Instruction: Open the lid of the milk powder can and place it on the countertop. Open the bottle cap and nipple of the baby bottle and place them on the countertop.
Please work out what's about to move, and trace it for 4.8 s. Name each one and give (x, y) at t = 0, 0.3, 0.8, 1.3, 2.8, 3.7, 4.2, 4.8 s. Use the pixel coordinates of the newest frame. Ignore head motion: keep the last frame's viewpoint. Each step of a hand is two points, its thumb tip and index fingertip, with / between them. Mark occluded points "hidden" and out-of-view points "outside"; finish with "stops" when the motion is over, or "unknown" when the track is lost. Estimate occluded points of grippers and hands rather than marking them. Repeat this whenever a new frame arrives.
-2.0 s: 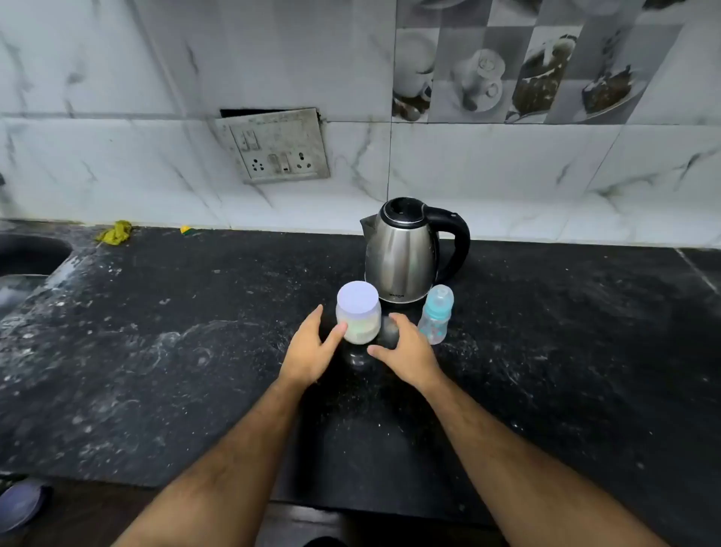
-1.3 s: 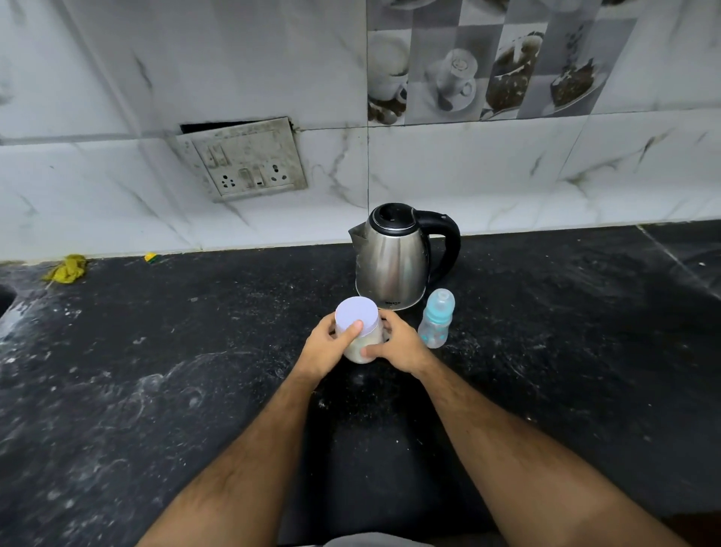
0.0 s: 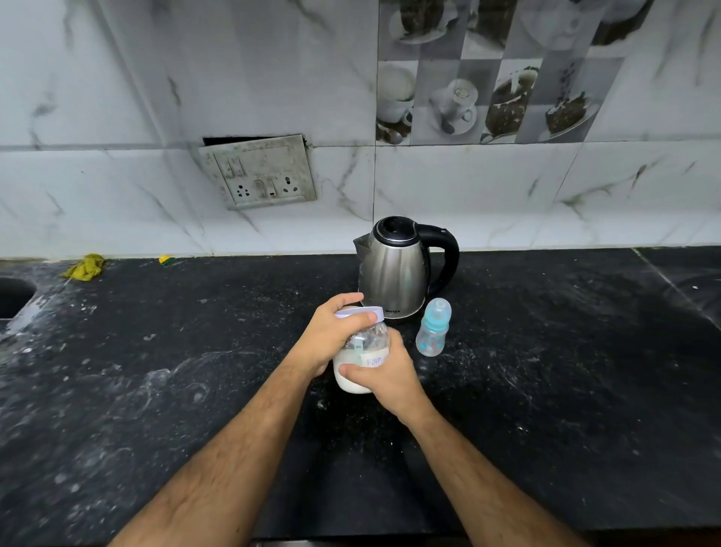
clear milk powder jar: (360, 358) (365, 346) (369, 344) (360, 351) (364, 342) (355, 344) (342, 346) (320, 342)
round lavender lid: (360, 312) (363, 304) (365, 306) (355, 310) (307, 305) (286, 351) stops
small mint plastic scoop: hidden hidden hidden hidden (368, 326) (360, 331) (345, 333) (324, 333)
left hand: (375, 318)/(366, 298) (381, 308)/(368, 289) (370, 296)/(359, 285) (373, 322)/(353, 280) (295, 288)/(313, 303) (290, 357)/(266, 355) (314, 346)/(319, 339) (300, 351)/(300, 335)
right hand: (340, 371)/(366, 335) (338, 362)/(376, 319) (353, 363)/(374, 324) (344, 371)/(369, 325) (348, 369)/(363, 332) (340, 373)/(355, 326) (326, 377)/(353, 339) (307, 376)/(335, 336)

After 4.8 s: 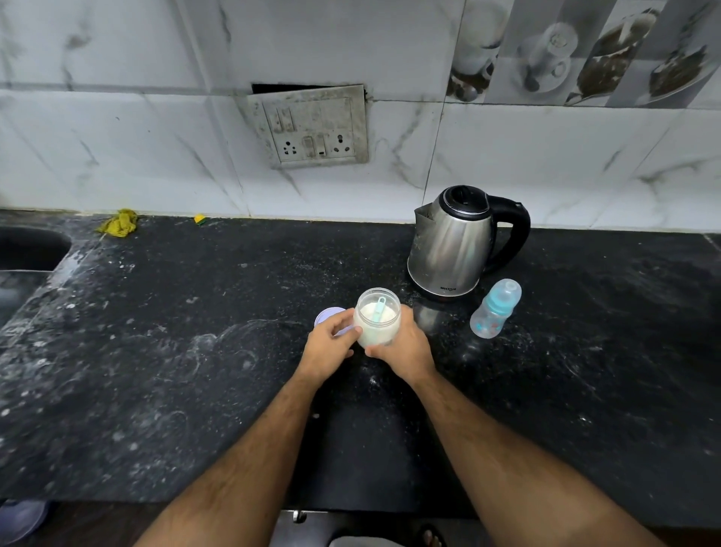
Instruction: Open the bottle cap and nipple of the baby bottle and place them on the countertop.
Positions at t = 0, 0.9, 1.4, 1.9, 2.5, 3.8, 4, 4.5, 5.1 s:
clear baby bottle: (488, 320) (488, 320) (491, 326) (513, 339) (518, 363) (573, 363) (571, 363) (562, 360) (533, 354)
clear domed bottle cap: (506, 292) (506, 292) (504, 293) (515, 296) (528, 306) (509, 322) (507, 323) (530, 325) (530, 325)
bottle nipple with blue ring: (499, 302) (499, 302) (500, 305) (515, 310) (523, 321) (585, 332) (582, 333) (572, 323) (537, 307)
left hand: (357, 327)/(355, 310) (472, 320)/(466, 306) (486, 317)/(485, 300) (509, 319)/(507, 312) (523, 315)/(527, 296) (512, 338)/(503, 311) (510, 339)/(500, 309) (536, 310)/(532, 310) (540, 312)/(543, 304)
right hand: (364, 353)/(390, 313) (499, 345)/(509, 338) (499, 330)/(503, 303) (498, 340)/(508, 314) (511, 359)/(499, 343) (556, 362)/(579, 339) (556, 362)/(577, 338) (551, 357)/(562, 335) (533, 346)/(512, 344)

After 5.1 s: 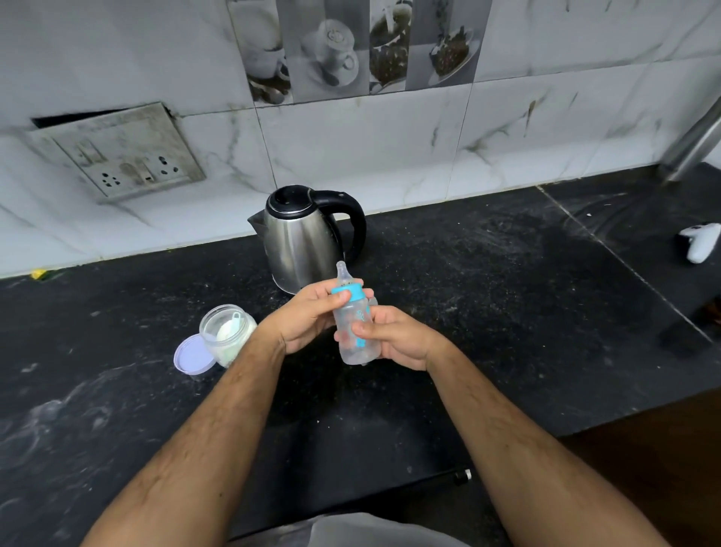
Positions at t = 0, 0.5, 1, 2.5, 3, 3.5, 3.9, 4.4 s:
clear baby bottle: (356, 333) (343, 332) (357, 313) (367, 343) (358, 349) (374, 340) (380, 328) (375, 328)
bottle nipple with blue ring: (347, 289) (335, 289) (342, 284) (351, 303) (340, 313) (329, 302) (328, 318) (328, 323)
left hand: (351, 292)/(364, 283) (342, 293)/(349, 279) (361, 285)/(352, 280) (356, 313)/(354, 295) (344, 320)/(348, 302) (340, 312)/(331, 297) (339, 332)/(329, 312) (341, 339)/(319, 310)
right hand: (348, 327)/(336, 329) (332, 327)/(327, 313) (344, 317)/(354, 299) (349, 344)/(358, 327) (340, 355)/(349, 334) (358, 349)/(375, 329) (366, 343)/(380, 322) (362, 346)/(375, 323)

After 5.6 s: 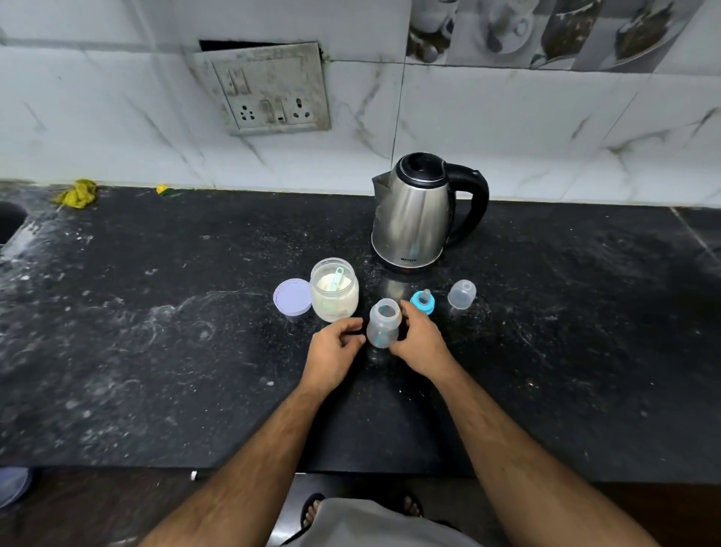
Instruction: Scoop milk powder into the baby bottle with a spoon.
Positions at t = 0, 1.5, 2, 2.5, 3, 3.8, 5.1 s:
small mint plastic scoop: (337, 279) hidden hidden hidden (346, 285) (358, 272) (398, 310)
left hand: (361, 340)/(363, 324) (349, 318)/(332, 274) (350, 323)/(341, 274) (350, 323)/(341, 273) (349, 316)/(340, 270) (346, 310)/(331, 269) (392, 336)/(389, 303)
right hand: (385, 344)/(395, 308) (336, 287)/(341, 291) (361, 284)/(351, 282) (360, 293)/(362, 294) (370, 274)/(360, 278) (384, 276)/(379, 273) (426, 322)/(418, 320)

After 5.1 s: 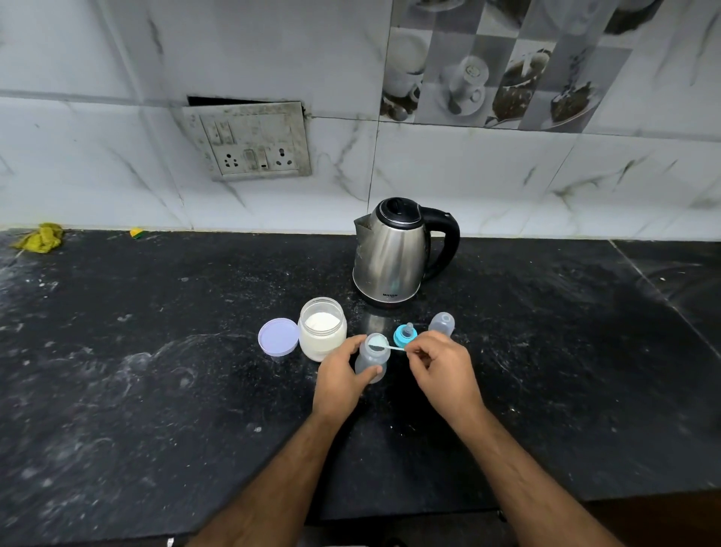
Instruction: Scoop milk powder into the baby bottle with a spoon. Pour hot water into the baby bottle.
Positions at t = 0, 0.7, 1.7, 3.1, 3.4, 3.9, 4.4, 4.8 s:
small mint plastic scoop: (386, 345) (387, 347) (324, 307) hidden hidden hidden hidden hidden
left hand: (381, 371)/(377, 338) (380, 373)/(374, 340) (319, 346)/(294, 323) (374, 381)/(348, 347) (392, 367)/(376, 338) stops
right hand: (414, 355)/(407, 353) (413, 364)/(408, 361) (351, 302)/(340, 306) (412, 295)/(413, 305) (435, 283)/(444, 273) (443, 244)/(457, 218) (434, 263)/(437, 260) (435, 266)/(439, 264)

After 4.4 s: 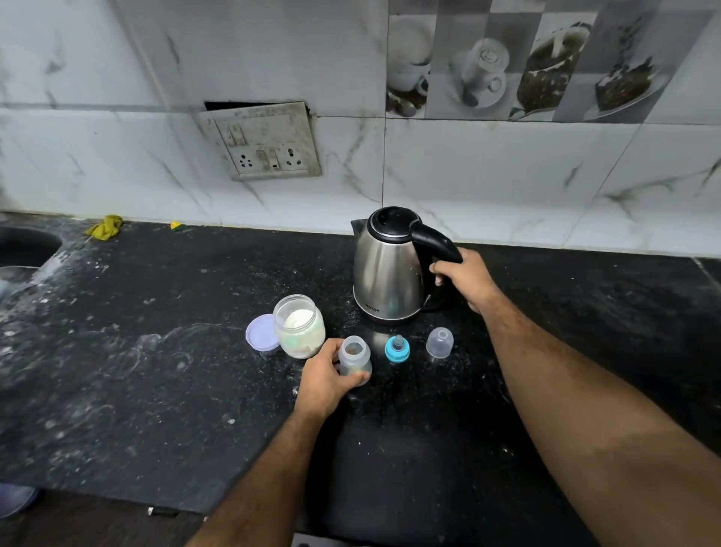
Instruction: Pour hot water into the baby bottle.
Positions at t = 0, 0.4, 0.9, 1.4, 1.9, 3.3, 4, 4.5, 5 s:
clear baby bottle: (355, 359) (355, 359) (355, 359) (355, 358) (355, 360) (346, 375) stops
steel electric kettle with black handle: (390, 265) (388, 267) (385, 263) (422, 260) (444, 360) (423, 415) stops
left hand: (366, 381)/(356, 351) (366, 381)/(355, 352) (366, 379)/(354, 353) (366, 378)/(353, 357) (366, 380)/(354, 354) (351, 401)/(351, 360) stops
right hand: (432, 273)/(434, 270) (431, 276)/(433, 274) (421, 262)/(424, 264) (475, 272)/(485, 275) (509, 383)/(523, 390) (489, 425)/(484, 416) (484, 425)/(491, 417) (483, 423)/(483, 415) (482, 421)/(487, 412)

